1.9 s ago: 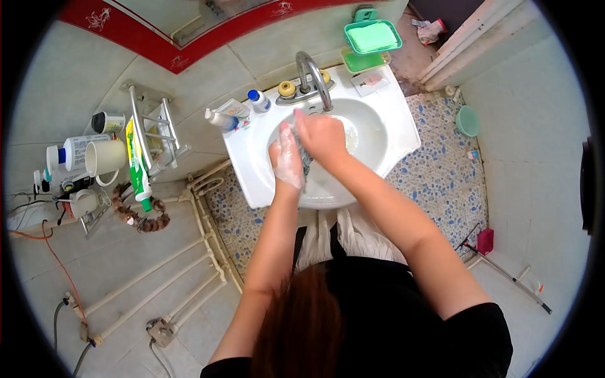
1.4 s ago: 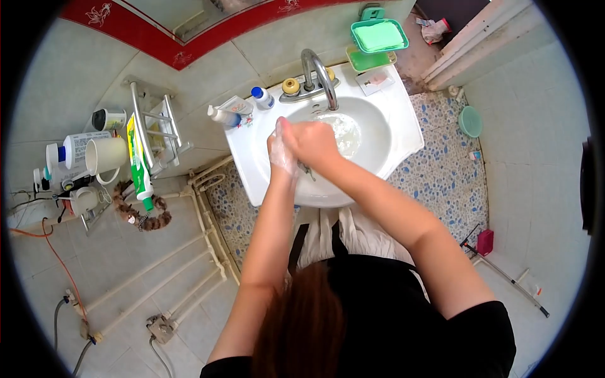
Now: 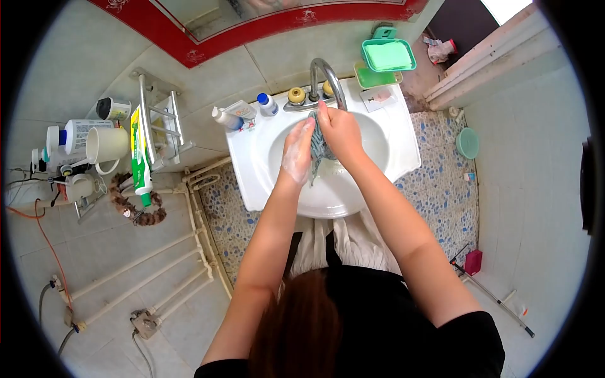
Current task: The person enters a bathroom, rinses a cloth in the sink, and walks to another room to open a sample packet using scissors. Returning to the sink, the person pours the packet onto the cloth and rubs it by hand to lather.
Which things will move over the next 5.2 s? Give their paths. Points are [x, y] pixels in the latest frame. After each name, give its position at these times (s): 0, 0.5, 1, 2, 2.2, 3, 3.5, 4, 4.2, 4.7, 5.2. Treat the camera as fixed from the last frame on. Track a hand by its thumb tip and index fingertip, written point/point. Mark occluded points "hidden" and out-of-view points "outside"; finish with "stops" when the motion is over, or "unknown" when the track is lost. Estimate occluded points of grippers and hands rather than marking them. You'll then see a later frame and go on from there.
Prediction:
gray-green striped cloth: [319, 144] [325, 140] [328, 135] [311, 169] [308, 162] [306, 154] [309, 154] [314, 183] [302, 181] [316, 167] [304, 187]
left hand: [308, 122]/[319, 122] [321, 120]/[327, 118] [331, 127]/[333, 122] [290, 133]/[306, 144] [290, 134]/[306, 141] [280, 145]/[287, 142] [292, 149]/[290, 145] [282, 125]/[298, 124] [280, 121]/[297, 133] [292, 129]/[311, 137] [291, 127]/[302, 134]
right hand: [319, 105]/[326, 125] [327, 99]/[334, 121] [332, 100]/[335, 120] [296, 130]/[306, 147] [299, 124]/[308, 140] [322, 152]/[315, 141] [323, 128]/[321, 134] [285, 140]/[301, 145] [288, 142]/[300, 151] [295, 123]/[306, 137] [285, 143]/[301, 155]

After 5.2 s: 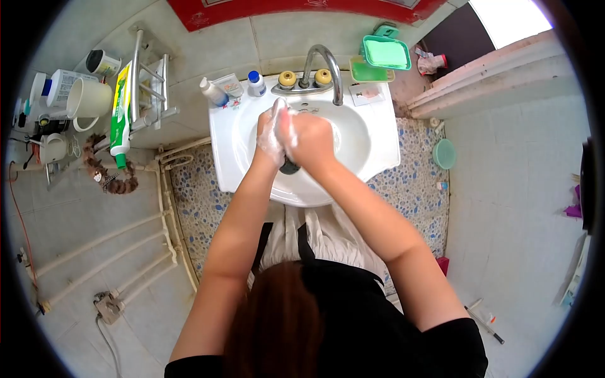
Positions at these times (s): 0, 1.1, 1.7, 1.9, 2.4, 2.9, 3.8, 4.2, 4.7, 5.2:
gray-green striped cloth: [289, 164] [295, 133] [302, 115] [298, 127] [317, 114] [299, 154] [304, 153] [301, 137] [307, 142] [301, 137]
left hand: [284, 103]/[293, 112] [286, 110]/[301, 102] [272, 120]/[274, 121] [269, 108]/[273, 104] [277, 103]/[295, 104] [280, 104]/[299, 110] [284, 108]/[302, 114] [273, 105]/[288, 110] [294, 113]/[306, 114] [290, 122]/[294, 102]
right hand: [279, 115]/[292, 131] [294, 122]/[298, 100] [324, 100]/[320, 94] [305, 110]/[306, 102] [270, 120]/[284, 129] [284, 98]/[297, 110] [283, 101]/[296, 114] [276, 119]/[291, 128] [304, 96]/[314, 112] [296, 123]/[300, 112]

